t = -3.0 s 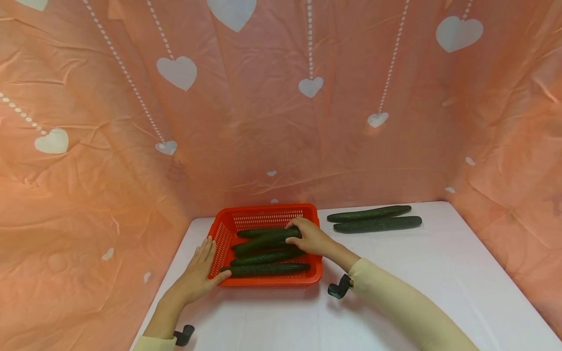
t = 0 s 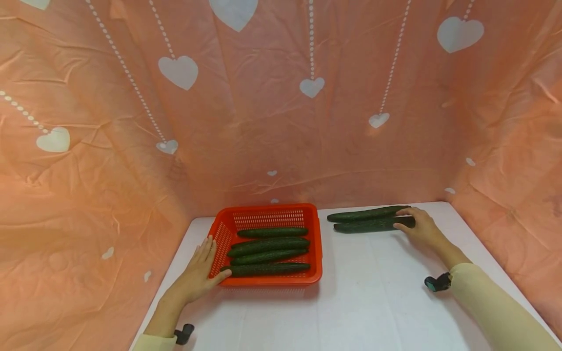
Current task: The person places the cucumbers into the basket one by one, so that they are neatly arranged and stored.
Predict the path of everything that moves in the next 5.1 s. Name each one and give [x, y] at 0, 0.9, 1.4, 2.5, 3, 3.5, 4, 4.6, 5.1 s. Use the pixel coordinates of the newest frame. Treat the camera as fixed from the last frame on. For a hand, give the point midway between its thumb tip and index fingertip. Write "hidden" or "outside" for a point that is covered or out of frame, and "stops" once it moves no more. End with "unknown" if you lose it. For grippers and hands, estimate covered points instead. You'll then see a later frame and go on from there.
thick dark green cucumber: [377, 225] [377, 227] [378, 229] [366, 225] [337, 230] [302, 234] [274, 251] [264, 260] [267, 270]
right hand: [393, 221] [398, 224] [398, 230] [389, 229] [360, 231] [327, 236] [296, 248] [276, 256] [275, 253]

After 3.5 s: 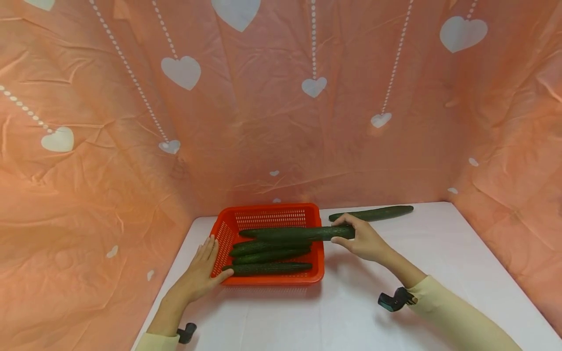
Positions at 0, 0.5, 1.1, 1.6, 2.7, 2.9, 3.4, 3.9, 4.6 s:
thick dark green cucumber: [304, 234] [276, 250] [266, 260] [268, 270] stops
right hand: [328, 235] [298, 247] [277, 255] [276, 252] [346, 220] [360, 218] [375, 212] [380, 212] [392, 215]

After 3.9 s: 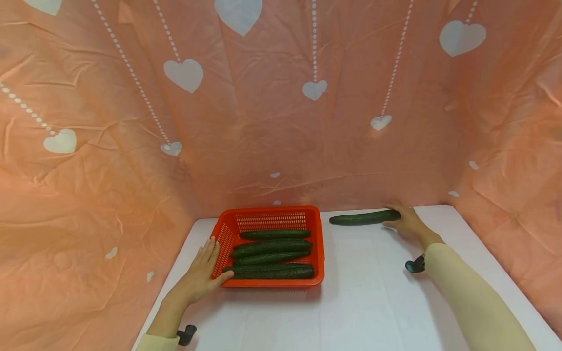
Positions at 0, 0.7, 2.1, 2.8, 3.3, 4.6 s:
slim curved green cucumber: [371, 217] [370, 217] [356, 212] [310, 216] [282, 221] [266, 227]
right hand: [381, 215] [393, 217] [377, 217] [334, 218] [304, 219] [281, 222]

